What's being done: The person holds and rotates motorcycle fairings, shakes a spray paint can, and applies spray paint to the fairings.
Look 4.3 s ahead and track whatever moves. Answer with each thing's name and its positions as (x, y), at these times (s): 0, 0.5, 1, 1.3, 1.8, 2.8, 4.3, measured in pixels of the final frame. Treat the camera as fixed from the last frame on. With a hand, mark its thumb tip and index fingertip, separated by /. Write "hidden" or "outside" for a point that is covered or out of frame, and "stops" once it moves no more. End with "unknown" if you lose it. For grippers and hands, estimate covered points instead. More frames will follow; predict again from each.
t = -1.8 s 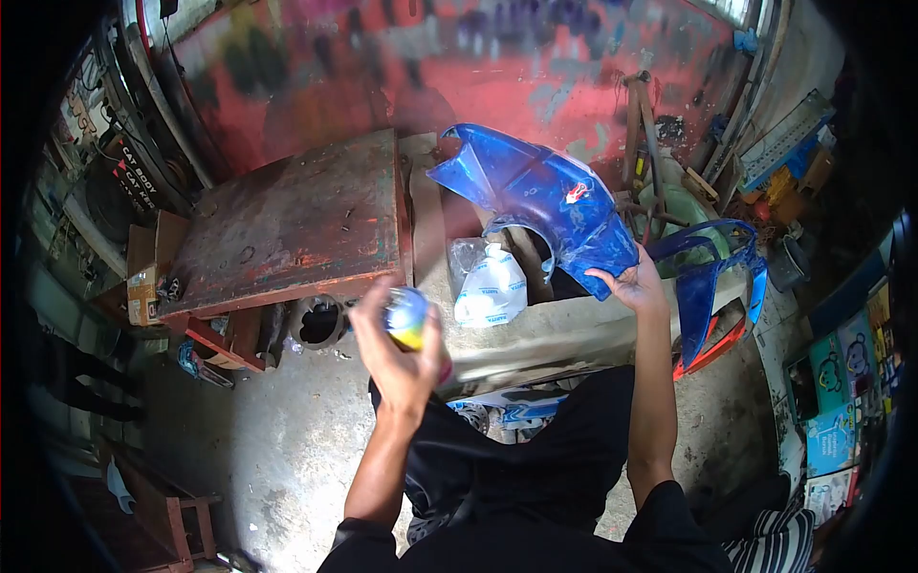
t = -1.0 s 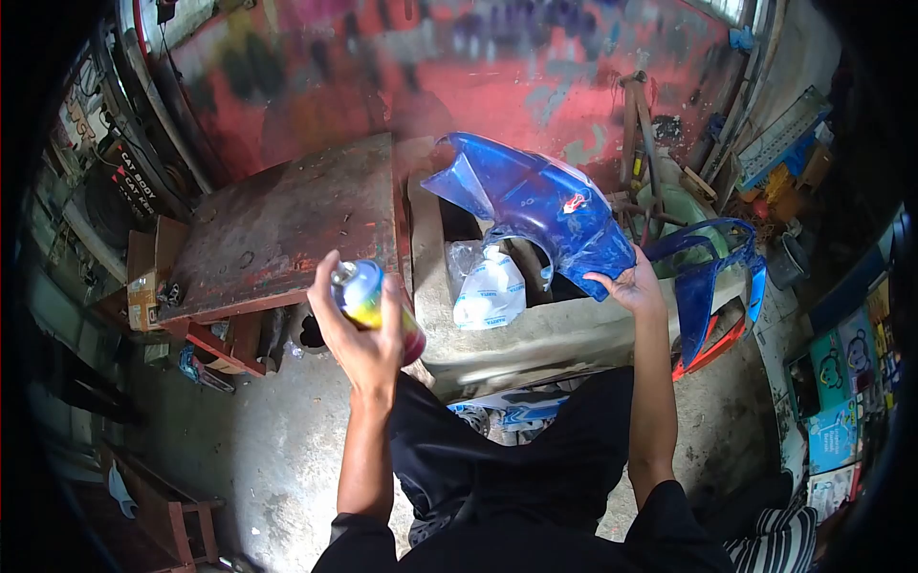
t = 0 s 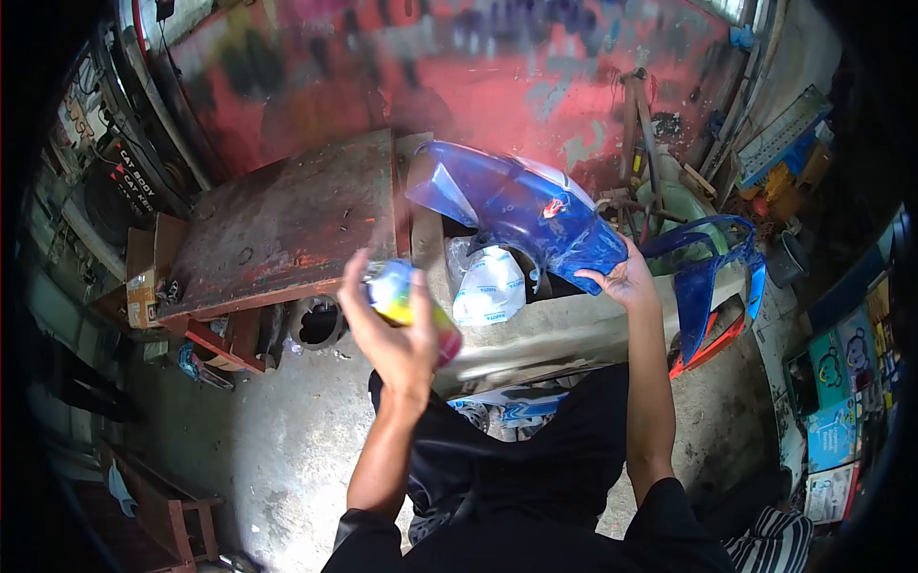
multicolored spray paint can: (407, 305) (442, 313) (440, 321) (388, 297) (429, 309) (467, 339) (389, 317)
left hand: (419, 278)/(363, 253) (477, 312)/(449, 265) (467, 315)/(432, 270) (401, 269)/(350, 247) (456, 296)/(403, 264) (497, 343)/(472, 303) (407, 297)/(359, 273)

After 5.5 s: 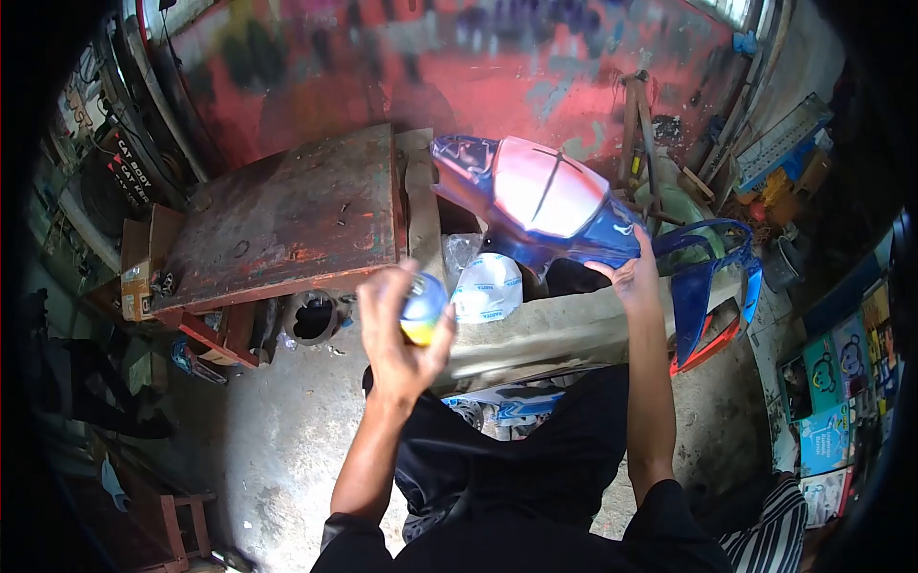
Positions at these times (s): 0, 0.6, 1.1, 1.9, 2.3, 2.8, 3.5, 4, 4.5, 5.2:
multicolored spray paint can: (422, 312) (477, 368) (401, 323) (418, 273) (434, 280) (472, 289) (438, 250) (528, 329) (472, 317) (500, 355)
blue fairing with pink shield-shaped center: (536, 203) (519, 246) (518, 257) (506, 222) (503, 219) (497, 222) (503, 217) (498, 217) (526, 201) (527, 186)
left hand: (447, 309)/(411, 263) (499, 365)/(485, 317) (416, 300)/(378, 273) (442, 259)/(412, 227) (457, 267)/(418, 228) (496, 286)/(466, 240) (461, 235)/(415, 189) (548, 341)/(547, 288) (489, 316)/(470, 280) (525, 366)/(516, 328)
right hand: (639, 225)/(616, 224) (614, 264)/(598, 257) (617, 242)/(596, 246) (609, 203)/(588, 215) (603, 194)/(581, 214) (601, 192)/(579, 214) (601, 192)/(582, 222) (605, 194)/(577, 208) (635, 196)/(613, 193) (634, 194)/(614, 193)

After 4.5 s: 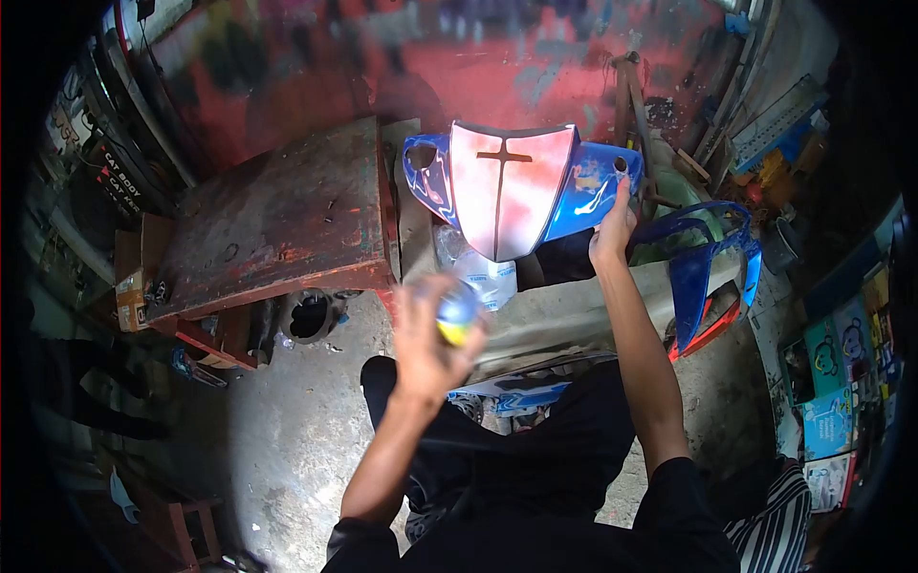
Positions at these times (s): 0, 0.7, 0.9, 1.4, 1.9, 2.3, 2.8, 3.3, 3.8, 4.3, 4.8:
multicolored spray paint can: (456, 315) (489, 352) (427, 318) (483, 341) (417, 293) (326, 243) (379, 261) (345, 254) (472, 306) (469, 303) (415, 281)
blue fairing with pink shield-shaped center: (514, 189) (514, 174) (517, 173) (520, 173) (527, 180) (530, 194) (519, 200) (519, 197) (514, 194) (528, 196) (541, 190)
left hand: (475, 313)/(451, 276) (516, 362)/(504, 324) (455, 315)/(418, 279) (505, 350)/(492, 305) (440, 293)/(414, 252) (336, 209)/(296, 188) (406, 248)/(350, 202) (358, 224)/(315, 199) (497, 311)/(474, 252) (493, 317)/(473, 258) (438, 275)/(414, 241)
right hand: (627, 180)/(604, 177) (627, 178)/(605, 177) (631, 177)/(608, 177) (632, 178)/(614, 179) (644, 184)/(625, 178) (648, 186)/(629, 178) (642, 185)/(619, 178) (643, 182)/(623, 175) (638, 181)/(615, 173) (651, 183)/(629, 172) (662, 187)/(639, 176)

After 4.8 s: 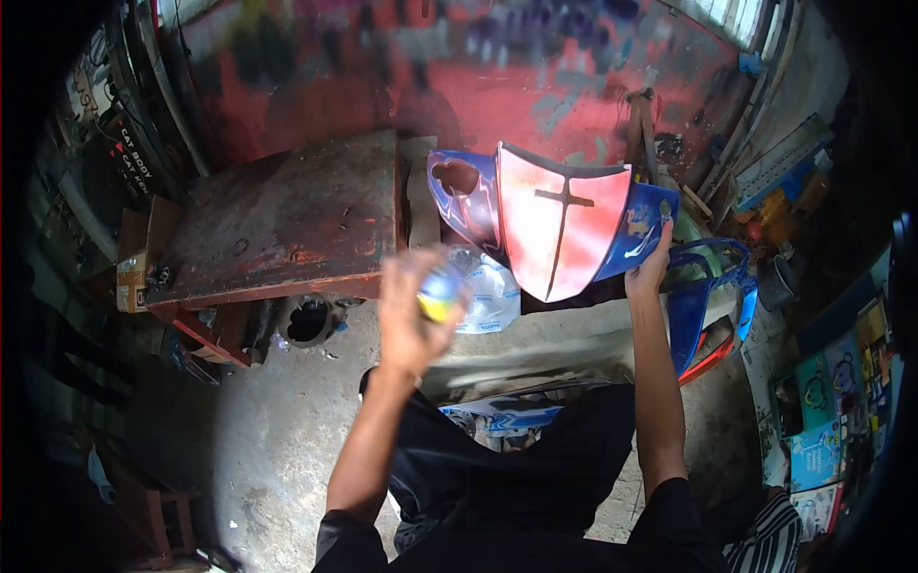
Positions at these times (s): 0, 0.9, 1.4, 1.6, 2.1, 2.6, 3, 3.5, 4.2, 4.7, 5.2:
multicolored spray paint can: (440, 294) (460, 321) (565, 358) (487, 296) (538, 343) (557, 373) (443, 365) (442, 387) (434, 330) (435, 304) (444, 305)
blue fairing with pink shield-shaped center: (555, 218) (545, 205) (527, 223) (534, 225) (527, 230) (522, 220) (530, 244) (510, 297) (510, 304) (525, 293) (529, 292)
left hand: (462, 290)/(444, 255) (482, 320)/(449, 274) (583, 369)/(583, 327) (508, 285)/(472, 244) (556, 352)/(545, 310) (581, 385)/(578, 349) (465, 363)/(417, 326) (456, 379)/(421, 352) (454, 332)/(417, 302) (453, 311)/(414, 283) (463, 317)/(486, 310)
right hand: (669, 222)/(649, 211) (657, 230)/(636, 220) (626, 246)/(589, 235) (630, 253)/(593, 243) (629, 253)/(587, 239) (623, 254)/(593, 237) (625, 283)/(602, 269) (574, 338)/(553, 327) (562, 341)/(546, 333) (589, 341)/(574, 328) (594, 352)/(577, 333)

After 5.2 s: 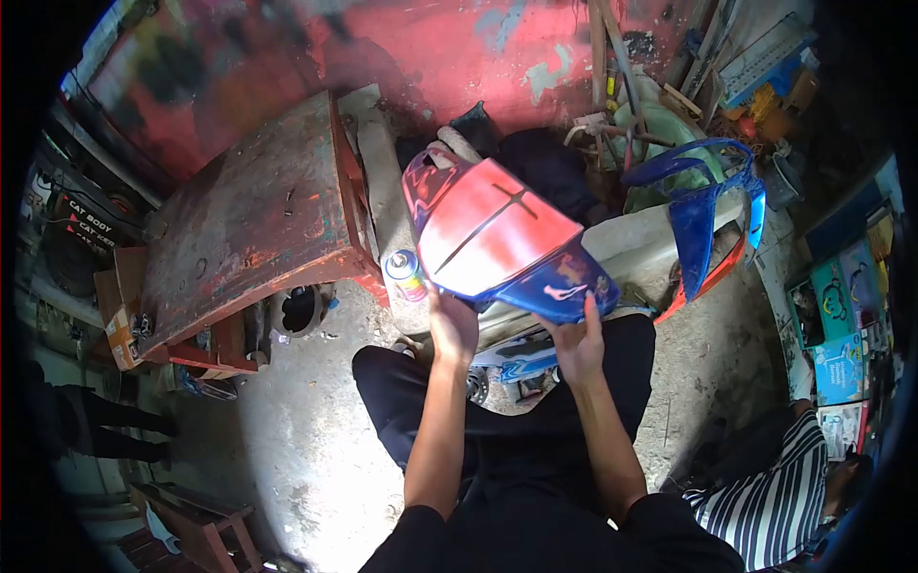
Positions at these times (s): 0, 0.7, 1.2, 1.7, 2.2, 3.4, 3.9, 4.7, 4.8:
multicolored spray paint can: (406, 276) (406, 276) (406, 276) (406, 276) (406, 276) (406, 276) (405, 270) (422, 316) (422, 328)
blue fairing with pink shield-shaped center: (502, 236) (510, 255) (531, 273) (541, 262) (534, 257) (565, 229) (574, 219) (560, 226) (562, 225)
left hand: (433, 281)/(459, 264) (437, 276)/(470, 265) (458, 299)/(484, 281) (478, 322)/(498, 297) (480, 325)/(495, 301) (439, 323)/(430, 310) (424, 274)/(387, 255) (397, 302)/(380, 256) (386, 311)/(382, 264)
right hand: (591, 297)/(569, 276) (620, 262)/(595, 268) (605, 276)/(580, 271) (591, 271)/(570, 251) (612, 295)/(564, 262) (610, 260)/(581, 237) (611, 245)/(586, 222) (596, 253)/(577, 230) (597, 252)/(575, 228)

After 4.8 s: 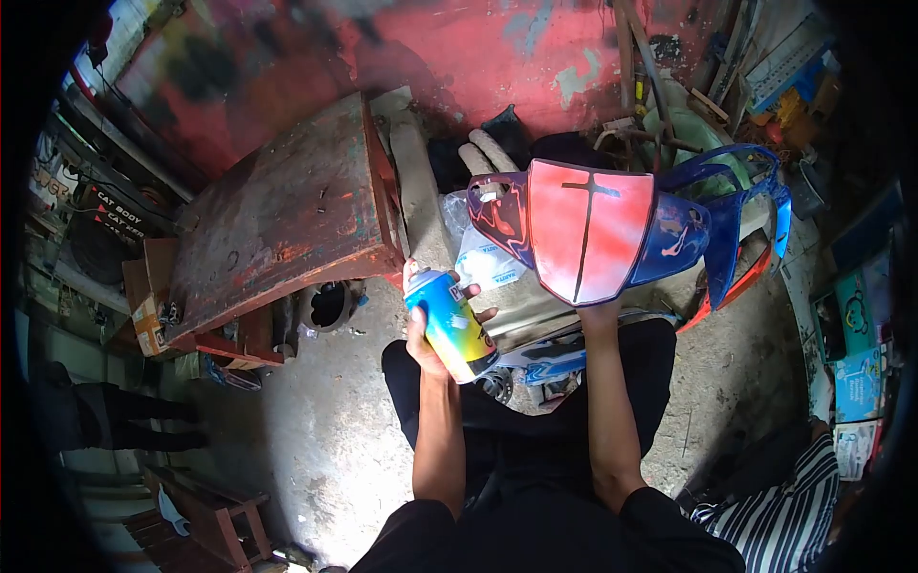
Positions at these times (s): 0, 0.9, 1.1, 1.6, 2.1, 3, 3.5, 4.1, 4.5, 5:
multicolored spray paint can: (450, 324) (497, 374) (524, 369) (489, 288) (464, 255) (436, 273) (440, 248) (472, 195) (430, 187) (536, 252)
blue fairing with pink shield-shaped center: (590, 229) (548, 200) (543, 190) (525, 162) (509, 155) (502, 157) (510, 158) (519, 140) (501, 143) (484, 130)
left hand: (416, 306)/(414, 261) (523, 360)/(447, 306) (555, 360)/(504, 296) (518, 279)/(459, 217) (498, 245)/(431, 181) (482, 258)/(407, 180) (488, 228)/(398, 134) (510, 198)/(470, 93) (458, 185)/(381, 74) (557, 275)/(564, 152)
right hand: (623, 256)/(603, 232) (594, 209)/(565, 183) (589, 205)/(560, 178) (563, 172)/(541, 151) (549, 162)/(519, 145) (547, 165)/(512, 146) (544, 162)/(528, 147) (534, 156)/(509, 149) (539, 157)/(510, 155) (543, 153)/(510, 147)

